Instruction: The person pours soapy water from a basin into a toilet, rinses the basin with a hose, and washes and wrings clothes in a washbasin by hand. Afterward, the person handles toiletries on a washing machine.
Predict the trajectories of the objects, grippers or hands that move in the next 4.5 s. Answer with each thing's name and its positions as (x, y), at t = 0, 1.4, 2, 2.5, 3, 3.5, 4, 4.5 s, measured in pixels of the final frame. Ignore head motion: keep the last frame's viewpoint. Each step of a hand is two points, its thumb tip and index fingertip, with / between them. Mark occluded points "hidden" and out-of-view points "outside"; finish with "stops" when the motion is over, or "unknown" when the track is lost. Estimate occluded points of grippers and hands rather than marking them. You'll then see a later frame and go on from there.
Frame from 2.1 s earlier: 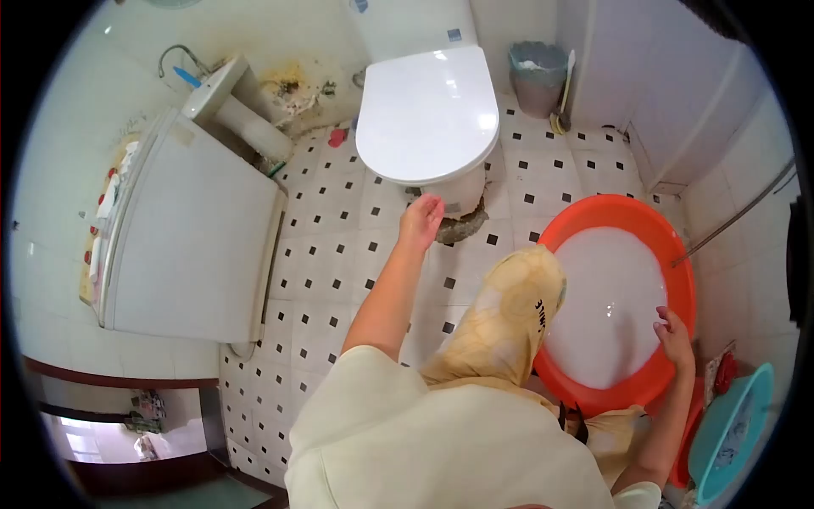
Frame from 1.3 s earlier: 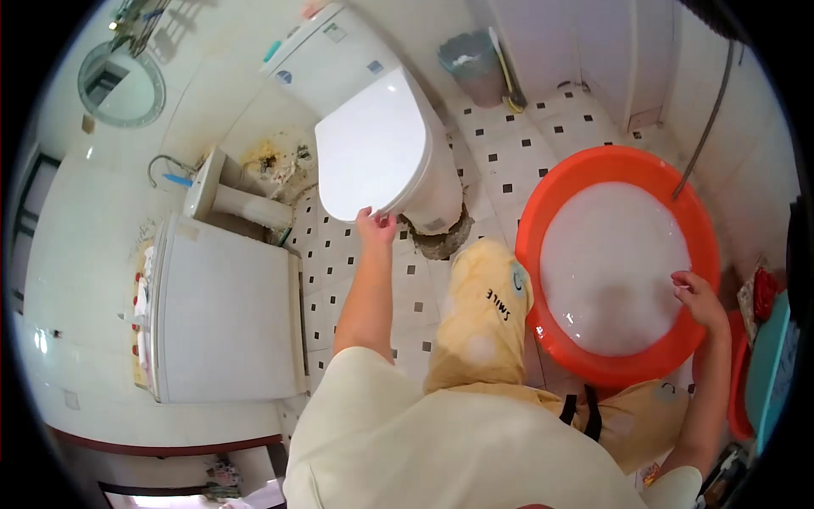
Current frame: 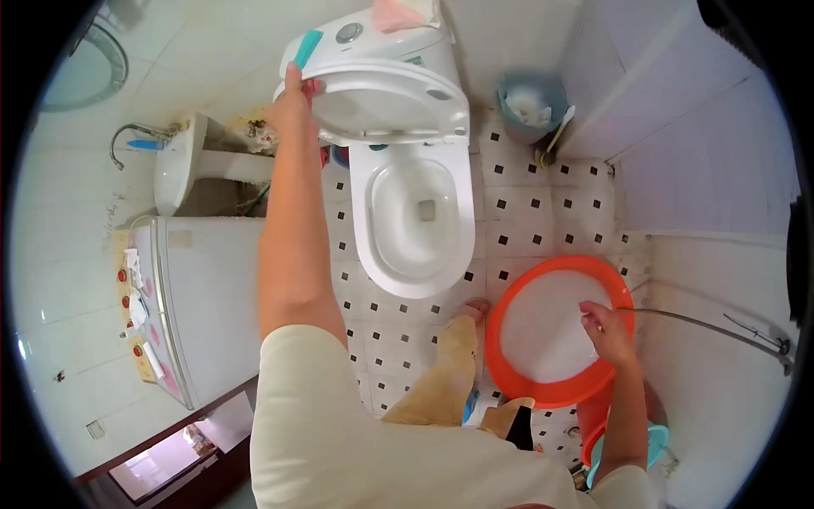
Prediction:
flexible metal shower hose: (706, 324) (706, 324) (706, 324) (706, 324) (704, 320) (752, 354) hidden (759, 336)
left hand: (292, 67)/(300, 77) (327, 31)/(295, 21) (386, 131)/(366, 95) (522, 376)/(521, 369) (520, 397)/(518, 394) (495, 386)/(493, 382) (517, 398)/(516, 392) (523, 371)/(521, 365)
right hand: (586, 321)/(585, 307) (579, 341)/(580, 329) (584, 379)/(586, 367) (579, 427)/(582, 419) (711, 346)/(714, 335) (753, 373)/(754, 379) unknown

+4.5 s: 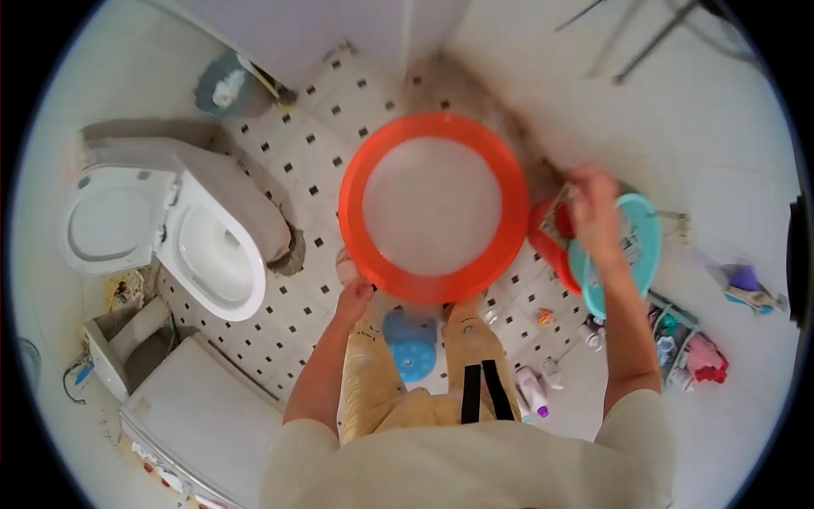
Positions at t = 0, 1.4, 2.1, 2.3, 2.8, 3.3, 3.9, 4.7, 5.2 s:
large orange plastic basin: (434, 207) (362, 235) (227, 368) (217, 395) (222, 388) (199, 389) (179, 385) (160, 386) (246, 289)
left hand: (370, 287)/(368, 283) (270, 293)/(273, 298) (195, 466)/(202, 470) (194, 486)/(204, 496) (190, 468)/(199, 481) (141, 439)/(144, 449) (95, 402)/(100, 402) unknown
right hand: (579, 195)/(582, 174) (507, 197)/(496, 193) (292, 275)/(297, 273) (264, 301)/(269, 303) (263, 295)/(264, 300) (256, 308)/(253, 313) (244, 319)/(247, 324) (269, 332)/(272, 338) (426, 208)/(416, 220)

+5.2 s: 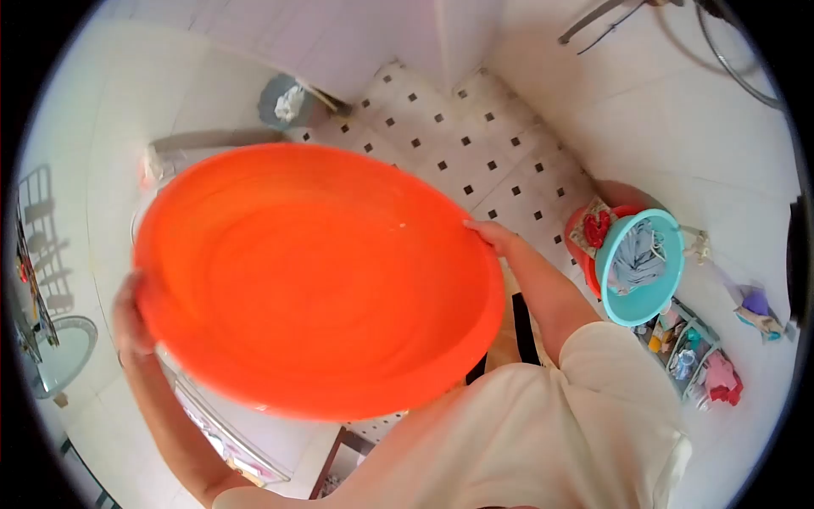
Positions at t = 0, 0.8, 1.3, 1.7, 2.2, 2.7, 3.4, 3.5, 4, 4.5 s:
large orange plastic basin: (318, 280) (478, 183) (481, 176) (473, 180) stops
flexible metal shower hose: (712, 51) (712, 51) (712, 51) (712, 51) hidden (703, 48) (621, 109) (609, 122) (597, 252) (553, 224)
left hand: (135, 276)/(149, 268) (438, 237)/(435, 238) (462, 233)/(464, 231) (595, 147)/(599, 140) (698, 18)/(703, 27) (570, 29)/(582, 33) (523, 158)/(524, 162) (517, 172)/(529, 170) (524, 236)/(544, 231) (457, 197)/(464, 194)
right hand: (464, 222)/(458, 230) (507, 253)/(510, 254) (577, 161)/(571, 150) unknown

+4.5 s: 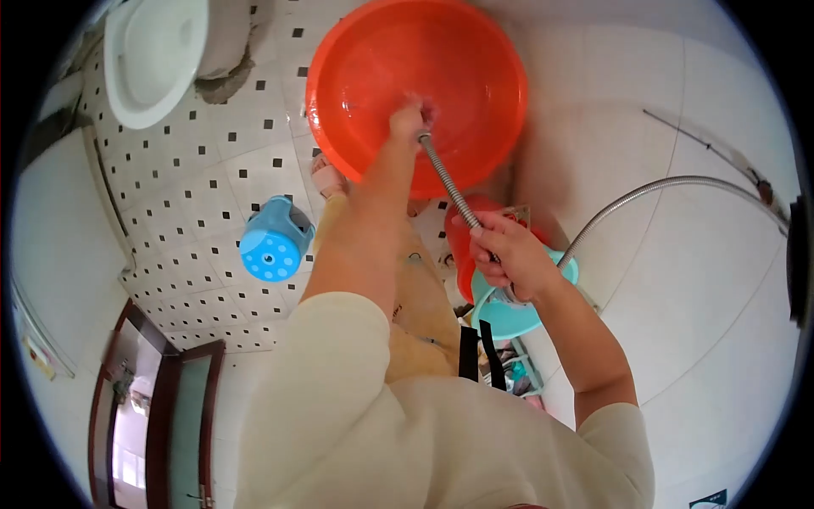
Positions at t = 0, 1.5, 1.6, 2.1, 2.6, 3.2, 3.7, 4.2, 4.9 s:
large orange plastic basin: (417, 95) (417, 95) (417, 95) (417, 95) (417, 95) (400, 121) (392, 104) (244, 171) hidden
flexible metal shower hose: (579, 239) (530, 196) (527, 193) (519, 206) (522, 171) (496, 213) (549, 172) (571, 193) (502, 163)
left hand: (416, 97)/(427, 100) (495, 213)/(500, 228) (500, 227)/(505, 243) (436, 157)/(446, 167) (347, 130)/(350, 130) (327, 133)/(327, 138) (328, 137)/(325, 127) (169, 301)/(158, 266) unknown
right hand: (477, 234)/(462, 228) (501, 161)/(493, 171) (495, 142)/(492, 154) (446, 150)/(431, 153) (412, 139)/(409, 129) (394, 187)/(384, 174) (449, 132)/(448, 119) (426, 261)/(401, 229) (161, 394)/(144, 366)

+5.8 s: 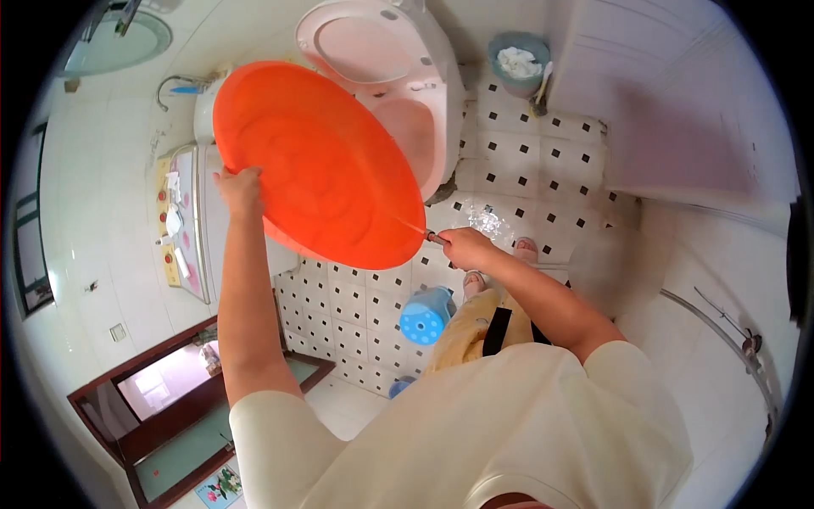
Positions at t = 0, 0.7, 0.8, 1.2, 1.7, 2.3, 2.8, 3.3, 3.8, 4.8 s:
large orange plastic basin: (318, 165) (328, 204) (342, 226) (474, 276) (548, 331) (609, 284) (644, 296) (648, 290) (645, 280) (645, 280)
flexible metal shower hose: (560, 266) (536, 306) (578, 318) (652, 381) (679, 379) stops
left hand: (255, 166)/(239, 156) (240, 246)/(239, 220) (234, 285)/(230, 249) (380, 343)/(381, 296) (557, 417)/(574, 394) (616, 347)/(633, 357) (654, 338)/(656, 357) (666, 329)/(675, 341) (642, 342)/(655, 350) (405, 409)/(406, 408)
right hand: (451, 245)/(446, 252) (445, 328)/(433, 309) (462, 351)/(455, 332) (564, 447)/(569, 440) (543, 421)/(546, 414) (539, 426)/(539, 420) (518, 412)/(521, 408) (522, 408)/(523, 402) (522, 419)/(525, 417) (544, 445)/(540, 447)

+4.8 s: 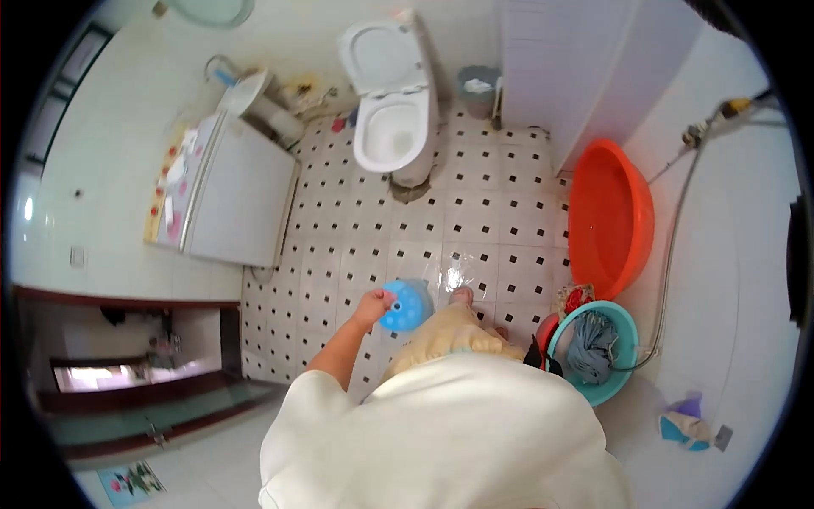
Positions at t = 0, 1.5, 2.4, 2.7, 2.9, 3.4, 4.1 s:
left hand: (395, 296)/(396, 299) (274, 348)/(323, 357) (355, 365)/(361, 363) (333, 368)/(338, 366) (318, 372)/(323, 371) (280, 349)/(284, 343) (336, 336)/(341, 334)
right hand: (565, 391)/(561, 396) (530, 356)/(528, 359) (539, 334)/(537, 338) (544, 348)/(543, 348) (491, 321)/(491, 322) (376, 293)/(374, 298) (554, 371)/(547, 371)

